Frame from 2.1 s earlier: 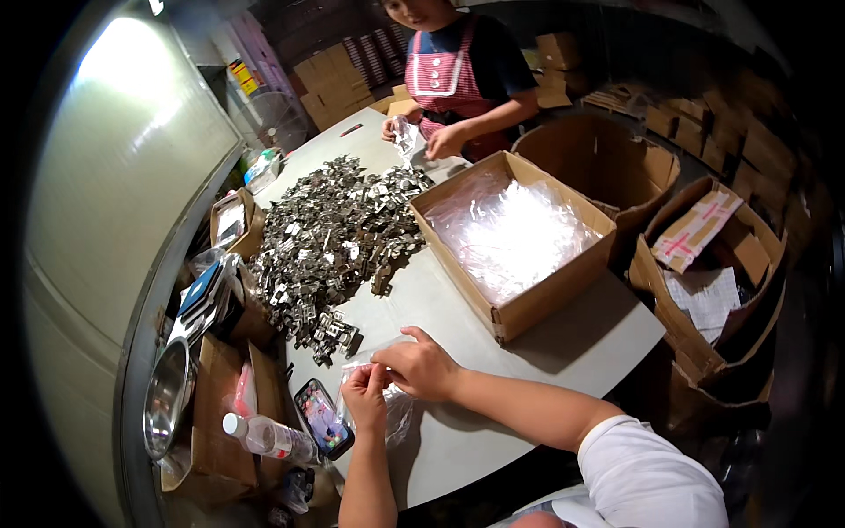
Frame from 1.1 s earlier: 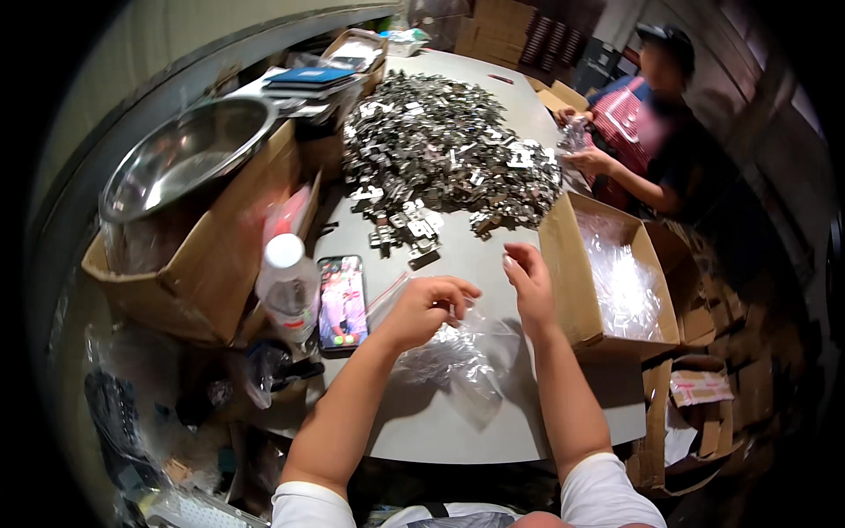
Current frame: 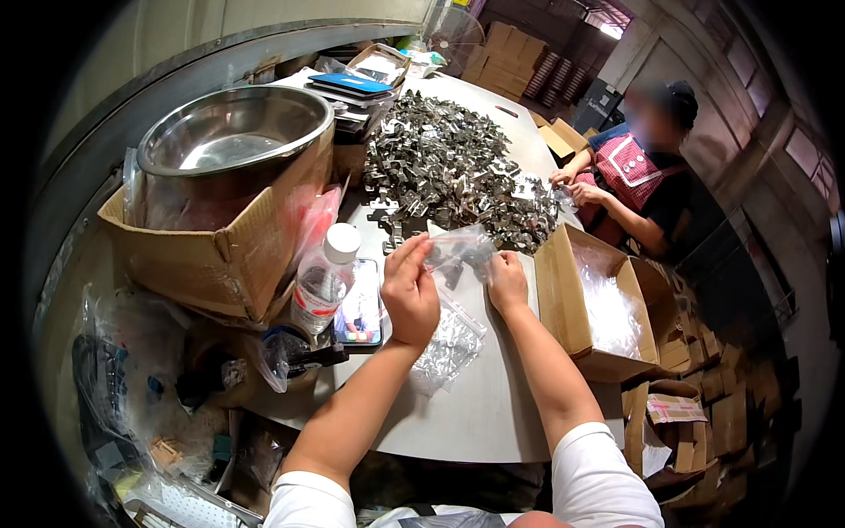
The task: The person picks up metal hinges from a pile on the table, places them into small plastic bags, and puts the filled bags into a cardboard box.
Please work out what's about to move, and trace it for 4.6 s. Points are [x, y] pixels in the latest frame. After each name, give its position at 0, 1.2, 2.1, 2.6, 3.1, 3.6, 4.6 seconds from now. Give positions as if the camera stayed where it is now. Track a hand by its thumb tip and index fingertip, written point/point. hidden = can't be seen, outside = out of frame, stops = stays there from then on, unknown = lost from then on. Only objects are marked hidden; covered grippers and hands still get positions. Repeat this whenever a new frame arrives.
small clear zip bag: [458, 251] [438, 263] [455, 289] [470, 297] [461, 298] [464, 296] [479, 301]
metal hinge: [486, 268] [501, 287] [493, 332] [476, 292] [460, 294] [469, 284] [483, 293]
metal hinge: hidden hidden [436, 253] [436, 253] [445, 247] [520, 339] [525, 340]
left hand: [416, 267]/[428, 240] [449, 315]/[456, 293] [480, 341]/[503, 304] [479, 346]/[505, 314] [476, 355]/[484, 344] [479, 341]/[487, 313] [475, 346]/[508, 312]
right hand: [486, 271]/[491, 262] [511, 309]/[518, 316] [489, 337]/[496, 331] [499, 313]/[504, 313] [463, 253]/[462, 254] [537, 343]/[531, 350] [532, 344]/[527, 344]

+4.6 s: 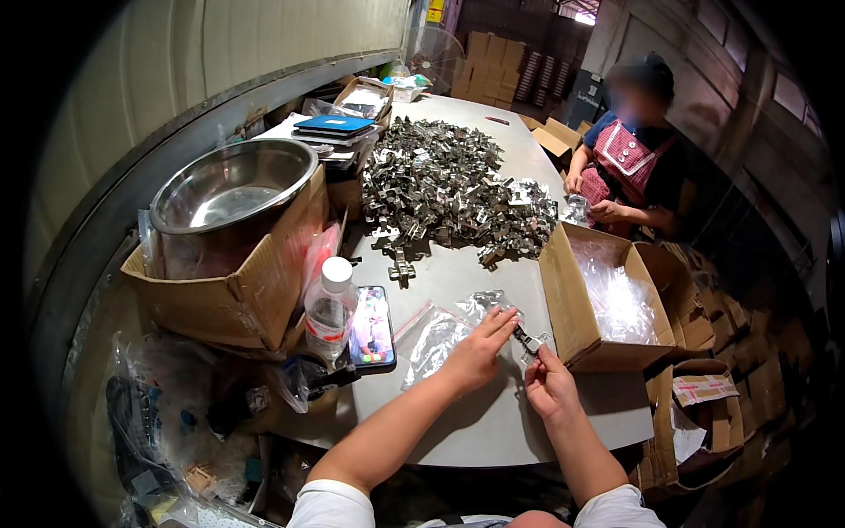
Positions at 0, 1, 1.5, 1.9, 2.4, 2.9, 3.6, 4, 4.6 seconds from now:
small clear zip bag: [486, 310] [484, 311] [505, 330] [508, 354] [508, 354] [495, 347] [694, 289] hidden hidden
small clear zip bag: [433, 346] [433, 346] [433, 346] [433, 346] [433, 346] [433, 346] [433, 346] [433, 346] [471, 347]
metal hinge: [488, 302] [480, 303] [504, 321] [501, 325] [498, 329] [495, 334] [692, 288] hidden hidden
metal hinge: [527, 341] [508, 325] [530, 322] [531, 326] [532, 331] [533, 336] [709, 288] hidden hidden
left hand: [489, 354]/[515, 317] [490, 354]/[506, 326] [479, 311]/[480, 307] [502, 338]/[494, 345] [503, 340]/[490, 349] [465, 305]/[447, 318] [470, 356]/[459, 334] [457, 343]/[455, 333] [458, 315]/[454, 311]
right hand: [544, 345]/[540, 346] [512, 331]/[521, 324] [535, 325]/[542, 323] [517, 343]/[523, 334] [518, 344]/[520, 342] [532, 338]/[539, 332] [729, 276]/[727, 283] [532, 339]/[543, 328] [490, 342]/[498, 331]

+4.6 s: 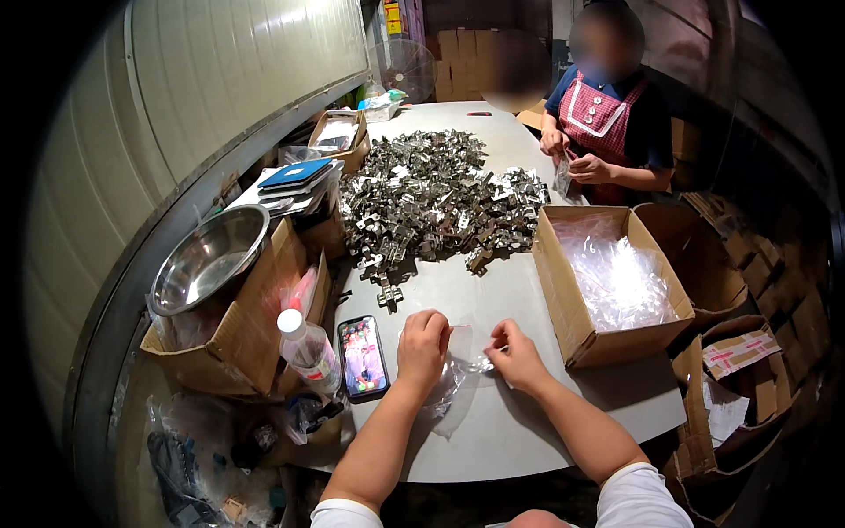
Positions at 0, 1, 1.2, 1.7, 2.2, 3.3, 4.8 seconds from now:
small clear zip bag: [458, 363] [487, 338] [484, 320] [484, 319] [477, 357] [425, 309] [428, 328]
metal hinge: hidden hidden hidden hidden hidden [511, 343] [490, 345]
left hand: [448, 330]/[444, 327] [476, 346]/[476, 351] [477, 344]/[472, 351] [477, 350]/[471, 359] [446, 341]/[441, 337] [449, 334]/[448, 313] [478, 350]/[475, 314]
right hand: [488, 351]/[496, 337] [492, 342]/[489, 318] [476, 360]/[481, 331] [494, 346]/[489, 342] [493, 357]/[505, 352] [527, 336]/[532, 321] [488, 352]/[505, 349]

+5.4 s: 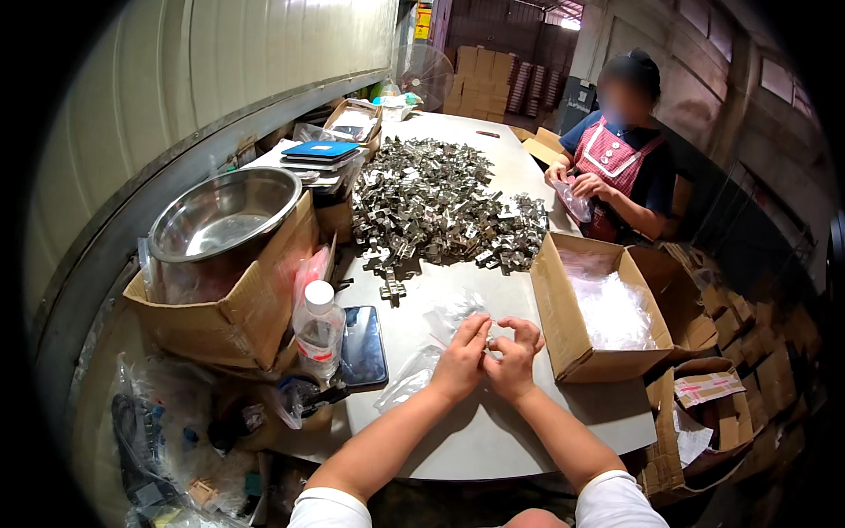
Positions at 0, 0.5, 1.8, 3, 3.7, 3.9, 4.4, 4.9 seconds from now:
small clear zip bag: [457, 318] [452, 322] [453, 319] [459, 333] [483, 337] [481, 336] [485, 338] [479, 342]
metal hinge: [488, 343] [460, 325] [451, 308] [452, 325] [480, 331] stops
metal hinge: hidden hidden [496, 296] [470, 339] [487, 343] [488, 343] hidden hidden
left hand: [480, 352]/[488, 322] [484, 357]/[491, 323] [470, 353]/[476, 342] [494, 373]/[508, 339] [459, 351]/[460, 347] [478, 358]/[485, 352] [485, 357]/[480, 361] [479, 360]/[475, 363]
right hand: [486, 353]/[493, 351] [490, 355]/[490, 350] [510, 305]/[512, 301] [494, 336]/[492, 327] [505, 352]/[512, 352] [490, 368]/[496, 353] [493, 364]/[496, 353] [490, 360]/[493, 354]

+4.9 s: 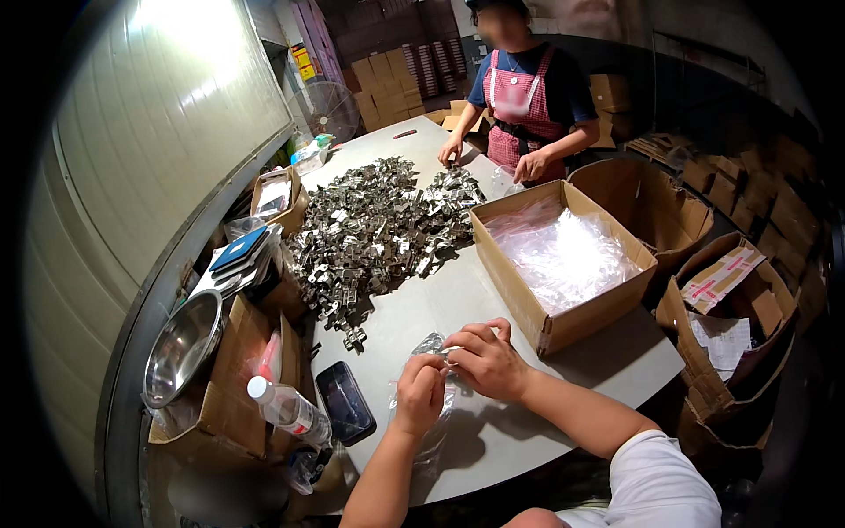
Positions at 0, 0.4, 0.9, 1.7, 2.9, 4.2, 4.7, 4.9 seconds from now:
small clear zip bag: [433, 432] [433, 432] [433, 432] [433, 432] [433, 432] [446, 391] [437, 391] [447, 358]
left hand: [444, 372]/[440, 377] [443, 369]/[438, 377] [416, 356]/[406, 372] [441, 363]/[429, 380] [418, 354]/[411, 368] [414, 366]/[410, 358] [418, 366]/[407, 348] [431, 360]/[421, 354]
right hand: [455, 368]/[454, 361] [457, 366]/[453, 364] [466, 353]/[466, 348] [457, 363]/[456, 357] [446, 383]/[452, 360] outside/[340, 523] [447, 366]/[448, 362] [456, 348]/[460, 347]

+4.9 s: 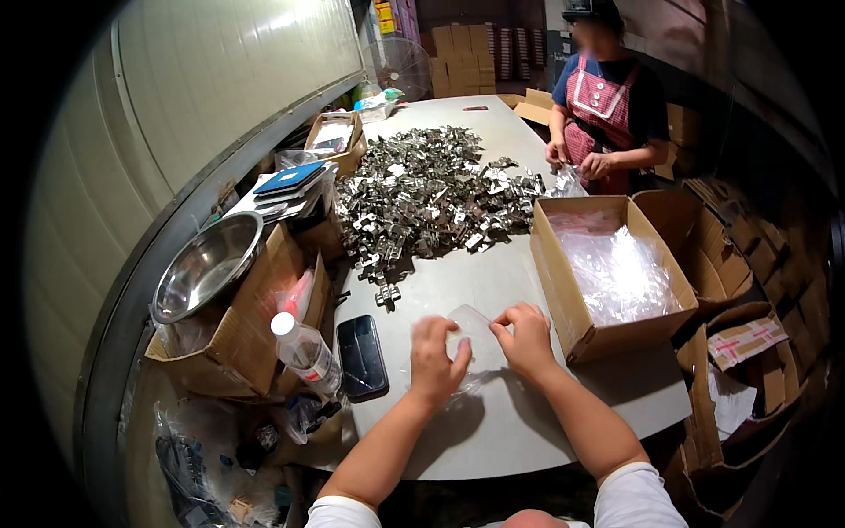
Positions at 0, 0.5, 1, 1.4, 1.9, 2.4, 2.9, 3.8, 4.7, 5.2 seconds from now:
small clear zip bag: [475, 341] [460, 355] [461, 356] [433, 341] [438, 385] [365, 303] [446, 359] [425, 318] [422, 303] [439, 326]
metal hinge: [387, 294] [387, 294] [387, 294] [387, 294] [387, 294] [441, 304] [476, 323] [479, 359] [475, 337] [453, 327]
left hand: [461, 339]/[453, 331] [469, 342]/[478, 342] [477, 352]/[469, 356] [456, 344]/[450, 343] [438, 351]/[445, 346] [374, 316]/[373, 293] [442, 342]/[448, 325] [459, 344]/[463, 326] [461, 341]/[468, 309] [476, 357]/[488, 322]
right hand: [488, 333]/[491, 333] [479, 352]/[482, 346] [493, 339]/[492, 340] [482, 355]/[475, 350] [434, 288]/[439, 286] [452, 313]/[461, 305] [513, 322]/[523, 327] [494, 375]/[501, 372] [490, 354]/[490, 348] [489, 345]/[496, 336]

